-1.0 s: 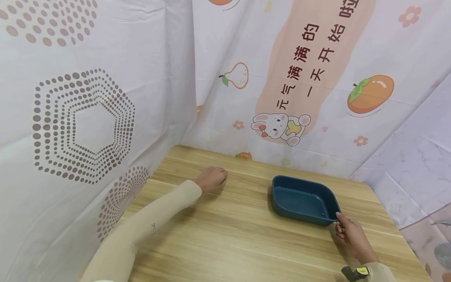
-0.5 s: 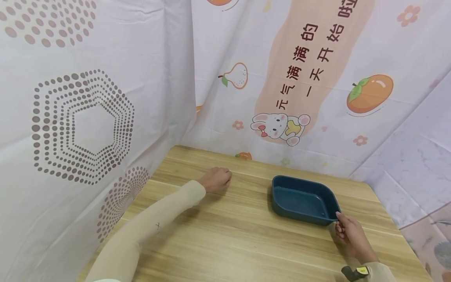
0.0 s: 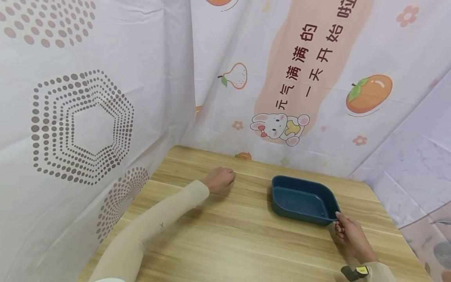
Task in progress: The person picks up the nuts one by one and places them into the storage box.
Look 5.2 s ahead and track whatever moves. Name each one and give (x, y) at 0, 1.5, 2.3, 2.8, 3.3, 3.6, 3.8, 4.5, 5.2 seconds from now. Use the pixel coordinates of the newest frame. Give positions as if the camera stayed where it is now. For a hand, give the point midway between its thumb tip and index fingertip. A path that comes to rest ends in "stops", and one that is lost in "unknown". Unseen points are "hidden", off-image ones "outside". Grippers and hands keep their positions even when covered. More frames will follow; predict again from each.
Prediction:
left hand: (230, 183) (244, 184) (252, 185) (259, 188) (266, 189) (269, 191) (270, 191) (274, 193) (275, 194)

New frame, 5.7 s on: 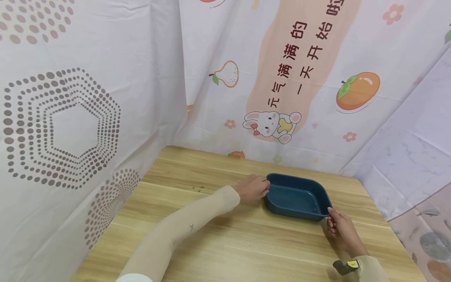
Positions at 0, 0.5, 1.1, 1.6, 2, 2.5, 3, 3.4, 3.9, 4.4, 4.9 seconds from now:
left hand: (266, 192) (252, 190) (229, 186) (208, 185) (197, 187) (189, 188) stops

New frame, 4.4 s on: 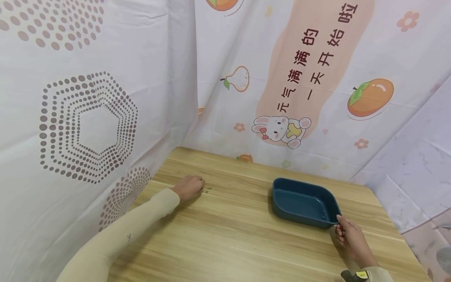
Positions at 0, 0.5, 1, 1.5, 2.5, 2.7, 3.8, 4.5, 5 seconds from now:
left hand: (198, 191) (197, 191) (198, 192) (198, 192) (200, 189) (202, 188) (213, 186) (219, 185) (223, 185)

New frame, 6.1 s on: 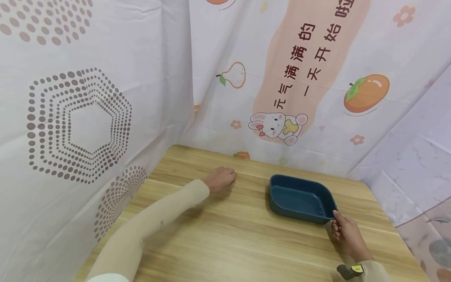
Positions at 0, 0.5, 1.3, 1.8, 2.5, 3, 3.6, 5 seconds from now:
left hand: (231, 183) (237, 183) (249, 184) (255, 186) (263, 189) (268, 191) (272, 191) (258, 188)

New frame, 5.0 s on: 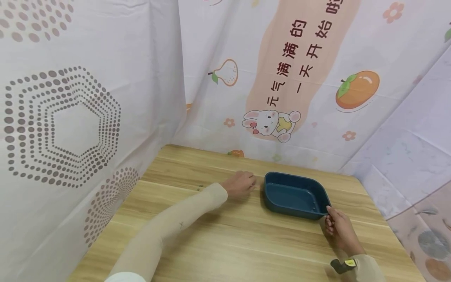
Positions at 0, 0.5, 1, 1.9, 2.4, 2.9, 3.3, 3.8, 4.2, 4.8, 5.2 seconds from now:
left hand: (253, 187) (238, 186) (222, 184) (197, 185) (192, 186) (196, 188) (198, 189) (194, 190) stops

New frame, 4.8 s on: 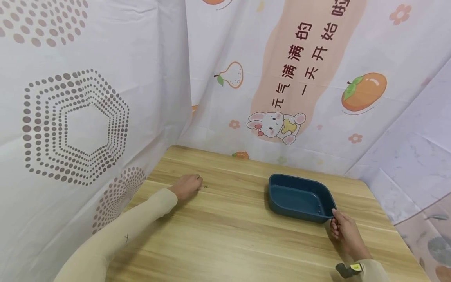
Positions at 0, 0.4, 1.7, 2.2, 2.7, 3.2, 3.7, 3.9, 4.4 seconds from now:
left hand: (196, 190) (197, 189) (202, 186) (205, 184) (208, 184) (212, 184) (216, 184) (217, 183) (223, 183)

